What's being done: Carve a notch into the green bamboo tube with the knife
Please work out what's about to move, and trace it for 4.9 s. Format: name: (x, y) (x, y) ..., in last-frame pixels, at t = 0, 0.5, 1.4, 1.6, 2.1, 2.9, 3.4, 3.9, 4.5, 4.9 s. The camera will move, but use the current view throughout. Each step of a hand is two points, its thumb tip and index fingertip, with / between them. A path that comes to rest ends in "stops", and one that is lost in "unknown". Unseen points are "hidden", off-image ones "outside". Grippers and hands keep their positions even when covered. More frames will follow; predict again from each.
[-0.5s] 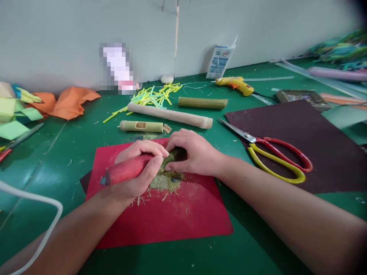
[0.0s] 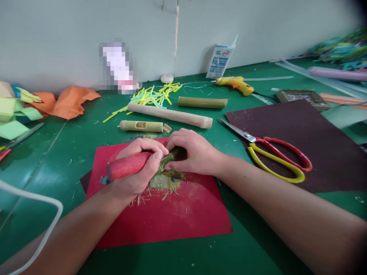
red-handled carving knife: (133, 164) (121, 176) (132, 168) (132, 168) (133, 164) (133, 160) (131, 166) (122, 171) (126, 174) (134, 166)
left hand: (161, 152)/(163, 154) (151, 157)/(152, 168) (158, 155)/(159, 158) (159, 156)/(161, 159) (158, 153)/(157, 153) (159, 151)/(161, 153) (158, 153)/(158, 160) (152, 152)/(150, 163) (157, 157)/(156, 160) (162, 155)/(163, 156)

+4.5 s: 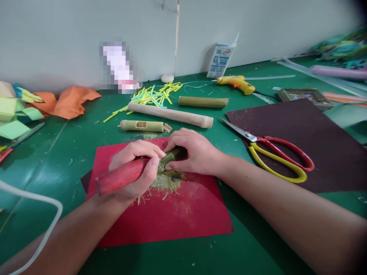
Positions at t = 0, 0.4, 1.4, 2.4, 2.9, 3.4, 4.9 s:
red-handled carving knife: (126, 173) (135, 166) (130, 166) (132, 160) (132, 163) (123, 165) (132, 163)
left hand: (157, 156)/(157, 160) (162, 155)/(163, 156) (159, 153)/(159, 156) (161, 151)/(160, 151) (161, 152)/(162, 154) (155, 151)/(152, 163) (161, 150)/(161, 158)

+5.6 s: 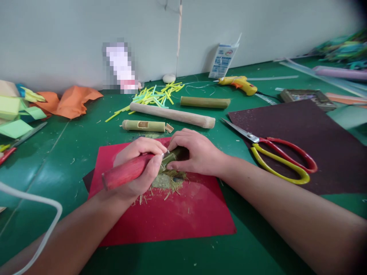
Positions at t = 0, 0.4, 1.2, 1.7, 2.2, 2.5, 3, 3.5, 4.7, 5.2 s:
red-handled carving knife: (132, 169) (138, 163) (121, 176) (138, 164) (137, 162) (126, 165) (128, 167) (139, 163) (139, 159) (125, 169)
left hand: (160, 154)/(163, 157) (165, 153)/(167, 154) (153, 157)/(155, 164) (167, 154)/(167, 154) (166, 152)/(168, 155) (156, 151)/(155, 161) (158, 153)/(161, 159) (167, 155)/(169, 154) (168, 152)/(167, 152) (155, 152)/(153, 163)

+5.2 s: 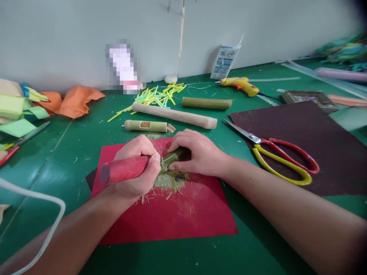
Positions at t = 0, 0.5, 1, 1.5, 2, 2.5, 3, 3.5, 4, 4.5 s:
red-handled carving knife: (128, 168) (142, 158) (134, 159) (129, 163) (139, 158) (130, 157) (133, 161) (130, 160) (123, 162) (124, 160)
dark green bamboo tube: (167, 161) (174, 158) (168, 160) (167, 160) (169, 161) (166, 162) (167, 161) (167, 161) stops
left hand: (157, 152)/(155, 163) (172, 153)/(170, 151) (165, 148)/(161, 159) (158, 149)/(160, 156) (168, 149)/(167, 152) (159, 146)/(157, 159) (162, 148)/(163, 153) (161, 148)/(160, 157) (151, 148)/(154, 157) (150, 147)/(155, 157)

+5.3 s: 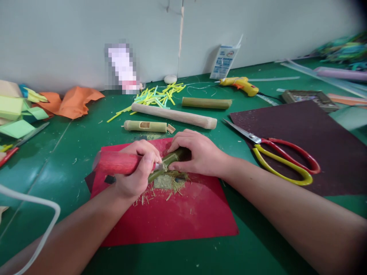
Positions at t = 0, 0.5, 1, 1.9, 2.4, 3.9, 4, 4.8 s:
red-handled carving knife: (123, 163) (117, 161) (138, 155) (122, 172) (140, 160) (140, 162) (140, 162) (133, 165)
left hand: (153, 150)/(156, 161) (149, 147)/(151, 159) (168, 150)/(167, 151) (156, 154)/(161, 164) (165, 151)/(170, 153) (166, 151)/(170, 154) (167, 150)/(170, 154) (160, 152)/(165, 156)

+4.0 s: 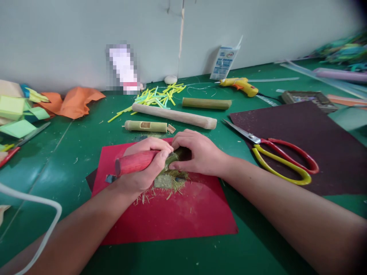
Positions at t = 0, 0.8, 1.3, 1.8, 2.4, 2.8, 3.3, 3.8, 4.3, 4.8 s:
red-handled carving knife: (140, 161) (134, 165) (130, 165) (128, 164) (141, 164) (141, 170) (143, 172) (133, 177) (128, 169) (140, 166)
left hand: (167, 150)/(171, 154) (161, 151)/(166, 155) (160, 150)/(163, 160) (157, 149)/(162, 155) (168, 156)/(173, 156) (168, 160)/(175, 159) (169, 162)/(175, 163) (162, 161)/(167, 167) (157, 156)/(162, 160) (167, 158)/(169, 155)

